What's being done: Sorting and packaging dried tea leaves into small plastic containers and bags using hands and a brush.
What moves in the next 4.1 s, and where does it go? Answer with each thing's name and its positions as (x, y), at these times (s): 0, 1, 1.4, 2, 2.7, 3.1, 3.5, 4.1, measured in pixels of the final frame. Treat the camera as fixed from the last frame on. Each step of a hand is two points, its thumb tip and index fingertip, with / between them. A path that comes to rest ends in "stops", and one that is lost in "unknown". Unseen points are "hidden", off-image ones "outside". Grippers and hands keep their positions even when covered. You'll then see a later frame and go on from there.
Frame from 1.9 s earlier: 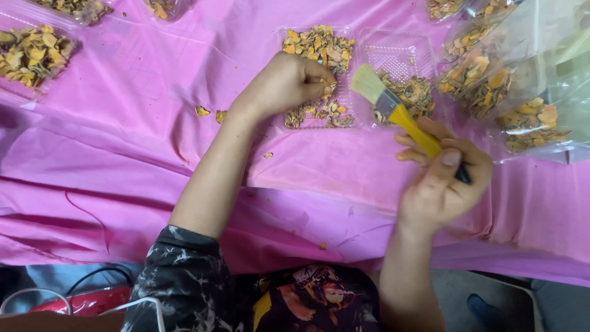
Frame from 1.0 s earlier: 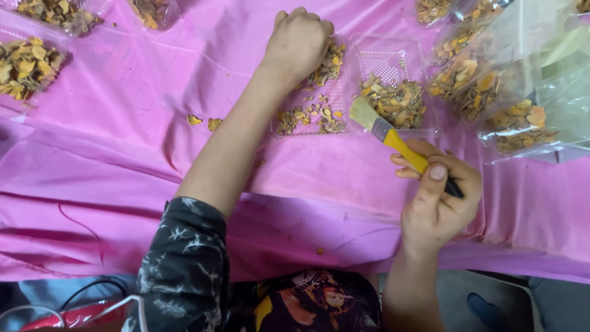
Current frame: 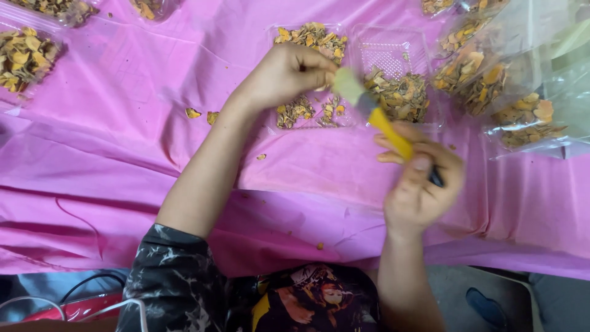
yellow-handled paintbrush: (385, 126) (436, 145) (435, 150) (378, 125) (413, 146) (381, 131) (373, 136) (388, 133)
left hand: (331, 77)/(340, 72) (328, 120)/(335, 101) (317, 112)/(318, 109) (330, 85)/(340, 66) (317, 36)/(332, 17) (278, 124)/(277, 110) (293, 115)/(284, 112) (300, 91)/(305, 104)
right hand: (418, 155)/(415, 144) (485, 169)/(477, 161) (481, 171)/(475, 165) (416, 150)/(408, 139) (451, 164)/(450, 155) (406, 150)/(402, 140) (400, 156)/(396, 148) (423, 158)/(417, 147)

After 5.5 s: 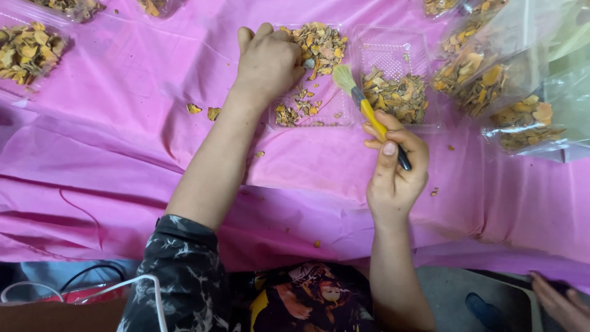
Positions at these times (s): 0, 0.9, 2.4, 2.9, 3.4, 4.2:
yellow-handled paintbrush: (371, 115) (363, 123) (361, 114) (331, 120) (336, 116) (351, 119)
left hand: (298, 65)/(291, 72) (287, 58)/(285, 60) (448, 188)/(443, 178) unknown
right hand: (390, 146)/(390, 138) (380, 146)/(377, 140) (381, 137)/(378, 130) (363, 137)/(354, 128) (367, 133)/(358, 123) (381, 140)/(373, 130)

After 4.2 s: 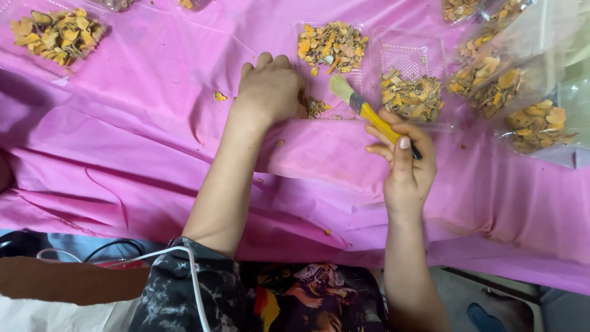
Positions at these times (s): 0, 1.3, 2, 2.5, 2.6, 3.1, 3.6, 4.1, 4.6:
yellow-handled paintbrush: (372, 117) (374, 128) (413, 126) (404, 128) (402, 126) (380, 121) (403, 125) (365, 133) (352, 124)
left hand: (297, 108)/(302, 98) (310, 89)/(311, 93) (323, 55)/(329, 46) (303, 103)/(314, 112) (302, 98)/(310, 109) (326, 70)/(328, 78) (327, 36)/(327, 44) (303, 105)/(297, 96) (297, 110)/(297, 99)
right hand: (402, 138)/(393, 129) (394, 148)/(388, 136) (443, 155)/(438, 140) (432, 154)/(426, 142) (431, 153)/(424, 142) (402, 146)/(395, 133) (432, 147)/(423, 136) (382, 152)/(374, 147) (371, 137)/(366, 131)

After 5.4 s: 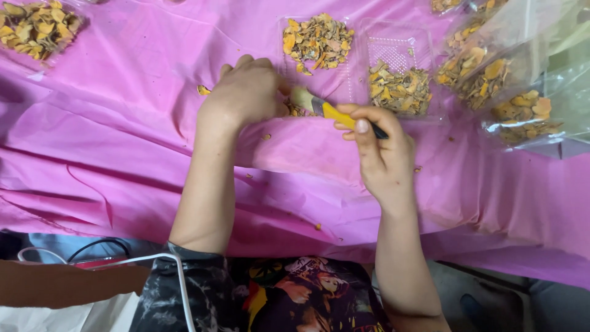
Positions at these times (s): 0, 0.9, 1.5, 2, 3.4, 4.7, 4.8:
yellow-handled paintbrush: (337, 113) (367, 109) (360, 123) (386, 122) (343, 110) (386, 114) (389, 114)
dried yellow leaf piece: hidden (296, 104) (303, 90) hidden hidden hidden hidden
left hand: (278, 111)/(287, 98) (289, 105)/(296, 110) (296, 92)/(291, 98) (298, 46)/(291, 50) (277, 113)/(276, 97) (280, 118)/(293, 120) (285, 122)/(289, 118)
right hand: (363, 119)/(356, 114) (395, 117)/(386, 113) (389, 146)/(379, 135) (420, 142)/(409, 134) (367, 116)/(363, 113) (427, 104)/(425, 100) (430, 107)/(428, 103)

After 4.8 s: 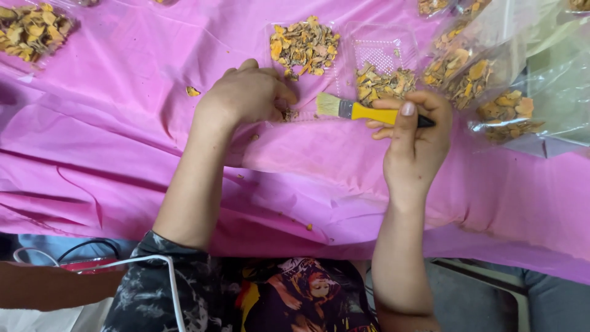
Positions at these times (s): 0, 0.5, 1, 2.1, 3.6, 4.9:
yellow-handled paintbrush: (372, 112) (375, 115) (356, 123) (336, 119) (346, 113) (339, 108)
dried yellow leaf piece: hidden (296, 115) (295, 89) hidden hidden hidden
left hand: (272, 120)/(277, 117) (288, 119)/(294, 115) (295, 99)/(293, 98) (280, 115)/(278, 107) (272, 121)/(275, 112) (275, 112)/(274, 110)
right hand: (410, 104)/(409, 101) (420, 110)/(414, 102) (390, 134)/(384, 131) (362, 121)/(356, 121) (371, 117)/(364, 117) (367, 115)/(362, 114)

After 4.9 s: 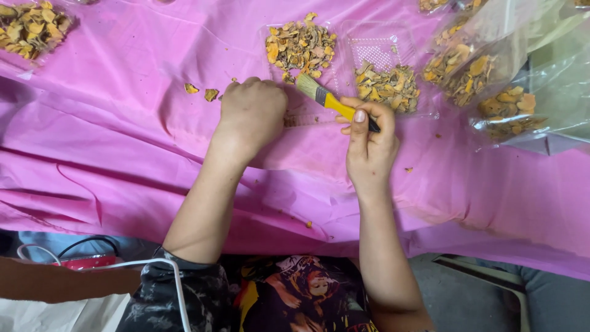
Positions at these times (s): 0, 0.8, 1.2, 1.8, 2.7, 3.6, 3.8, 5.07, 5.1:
yellow-handled paintbrush: (336, 104) (334, 124) (361, 125) (387, 101) (410, 91) stops
left hand: (273, 109)/(272, 107) (283, 80)/(279, 87) (293, 26)/(295, 27) (263, 36)/(262, 24) (266, 13)/(262, 11) outside outside outside outside
right hand: (364, 111)/(359, 110) (365, 142)/(364, 135) (397, 143)/(393, 139) (385, 147)/(397, 142) (484, 144)/(487, 134) unknown

